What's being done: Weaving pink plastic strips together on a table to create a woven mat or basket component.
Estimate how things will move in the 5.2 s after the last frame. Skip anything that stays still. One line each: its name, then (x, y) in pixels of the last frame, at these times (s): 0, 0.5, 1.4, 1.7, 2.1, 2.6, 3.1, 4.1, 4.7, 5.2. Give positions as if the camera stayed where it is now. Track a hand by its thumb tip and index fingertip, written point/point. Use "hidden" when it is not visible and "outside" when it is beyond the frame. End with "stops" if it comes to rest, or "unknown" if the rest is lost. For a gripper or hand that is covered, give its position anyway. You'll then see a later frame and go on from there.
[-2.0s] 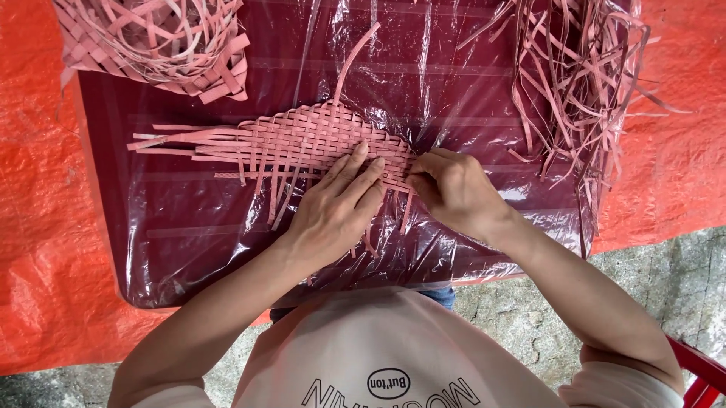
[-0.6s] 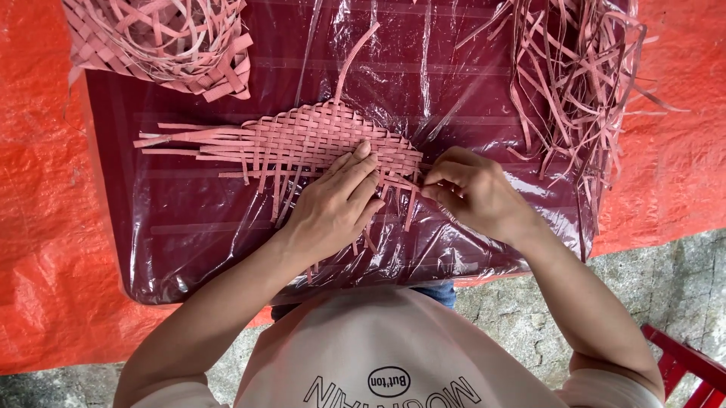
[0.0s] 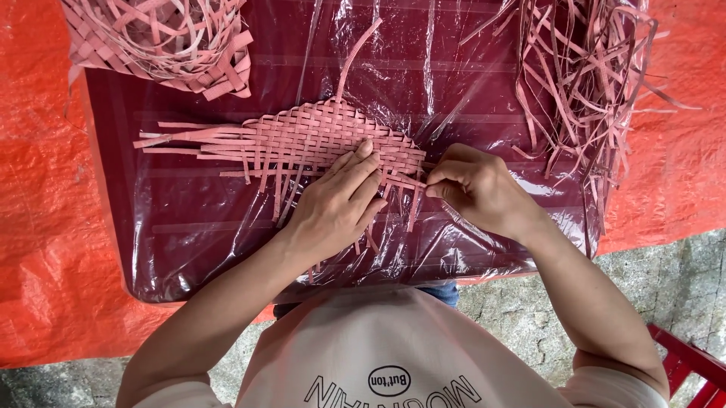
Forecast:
partly woven flat pink strip panel: (326, 142) (327, 143) (328, 142) (329, 142) (329, 142) (332, 141) (350, 154) (359, 165) (456, 203) (397, 187)
left hand: (386, 202)/(381, 180) (387, 204)/(380, 182) (386, 201)/(382, 177) (386, 202)/(385, 178) (379, 195)/(383, 177) (376, 198)/(386, 188) (347, 128)/(301, 66) (369, 142)/(332, 132) (526, 248)/(523, 252) (373, 238)/(401, 215)
right hand: (429, 193)/(427, 187) (419, 184)/(411, 183) (424, 190)/(423, 182) (423, 184)/(422, 177) (426, 186)/(427, 183) (427, 189)/(432, 173) (453, 235)/(433, 189) (440, 198)/(444, 141) (595, 193)/(595, 148) (475, 180)/(467, 177)

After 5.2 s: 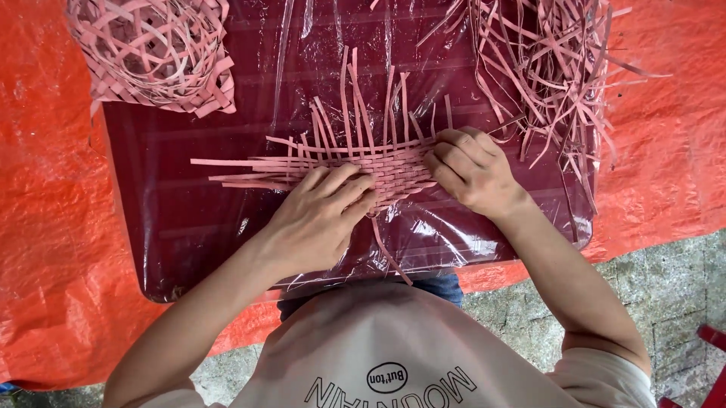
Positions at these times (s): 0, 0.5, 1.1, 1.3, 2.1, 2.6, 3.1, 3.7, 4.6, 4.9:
left hand: (347, 225)/(371, 202) (399, 167)/(403, 157) (391, 170)/(396, 168) (386, 168)/(394, 163) (384, 204)/(400, 187) stops
right hand: (428, 159)/(425, 159) (447, 184)/(435, 154) (438, 168)/(422, 133) (433, 165)/(419, 133) (404, 153)/(410, 159) (413, 152)/(413, 157) (406, 151)/(400, 147) (407, 160)/(400, 154) (403, 168)/(402, 162) (403, 166)/(401, 161)

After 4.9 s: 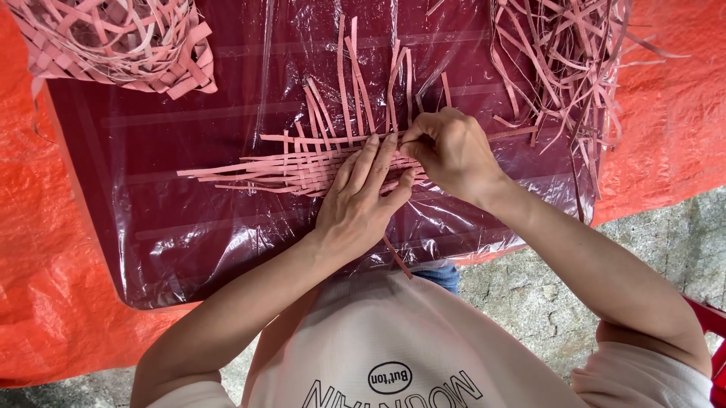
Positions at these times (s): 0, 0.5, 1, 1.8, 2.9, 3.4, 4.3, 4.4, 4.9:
left hand: (386, 196)/(405, 181) (384, 196)/(406, 181) (384, 197)/(408, 180) (382, 202)/(406, 181) (392, 198)/(420, 162) (383, 192)/(421, 162) (375, 196)/(419, 165) stops
right hand: (411, 152)/(408, 147) (406, 149)/(398, 149) (417, 150)/(406, 149) (439, 165)/(436, 161) (464, 150)/(450, 122) (458, 158)/(448, 136) (430, 180)/(425, 145) (426, 183)/(424, 143) (414, 189)/(393, 139)

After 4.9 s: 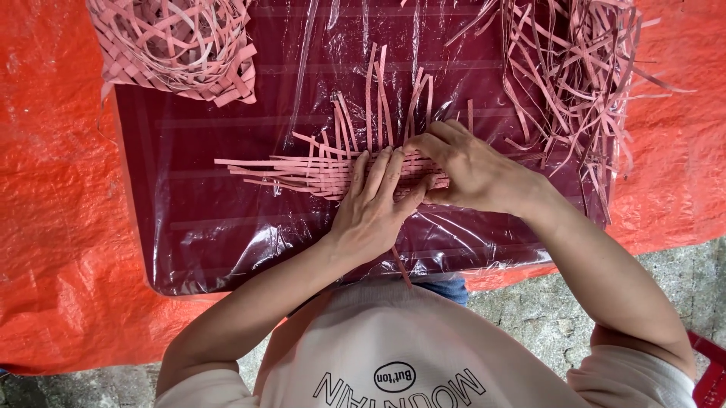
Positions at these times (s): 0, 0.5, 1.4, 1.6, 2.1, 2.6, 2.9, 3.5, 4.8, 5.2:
left hand: (393, 206)/(430, 179) (410, 210)/(411, 171) (369, 218)/(362, 160) (368, 216)/(363, 163) (369, 215)/(362, 162) (368, 217)/(362, 162) (367, 216)/(361, 163) (395, 227)/(388, 170) unknown

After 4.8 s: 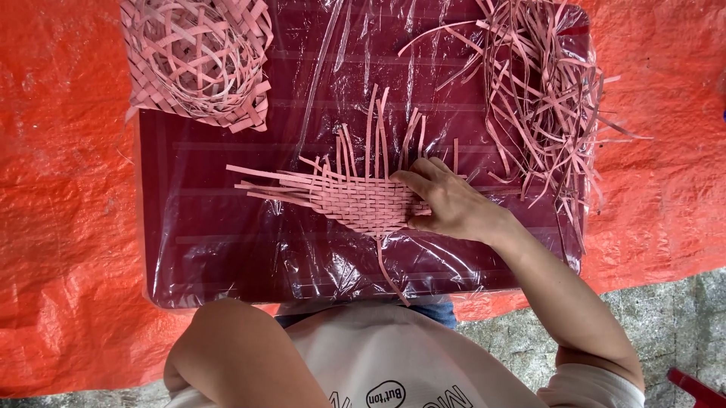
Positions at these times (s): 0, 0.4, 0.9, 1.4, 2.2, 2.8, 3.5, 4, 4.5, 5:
right hand: (410, 227)/(396, 180) (409, 226)/(395, 178) (409, 225)/(396, 178) (410, 224)/(396, 177) (409, 224)/(391, 179) (410, 224)/(393, 181) (408, 226)/(394, 180) (374, 200)/(369, 170) (345, 171)/(340, 157) (344, 169)/(339, 160)

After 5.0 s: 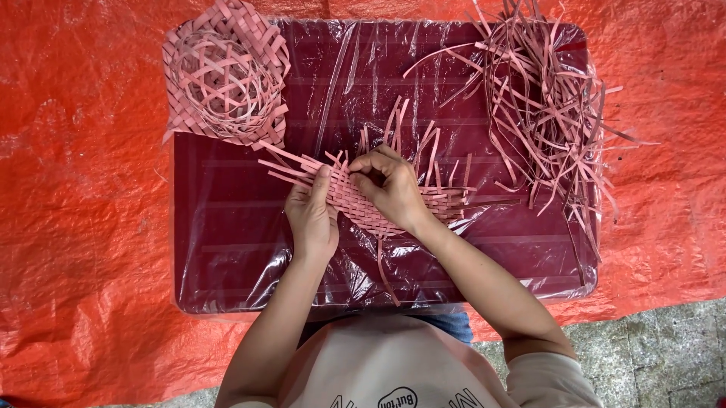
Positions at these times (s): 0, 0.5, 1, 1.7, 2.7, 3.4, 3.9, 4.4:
right hand: (355, 180)/(350, 171) (353, 182)/(349, 175) (346, 174)/(336, 151) (349, 177)/(333, 161) (348, 184)/(339, 153) stops

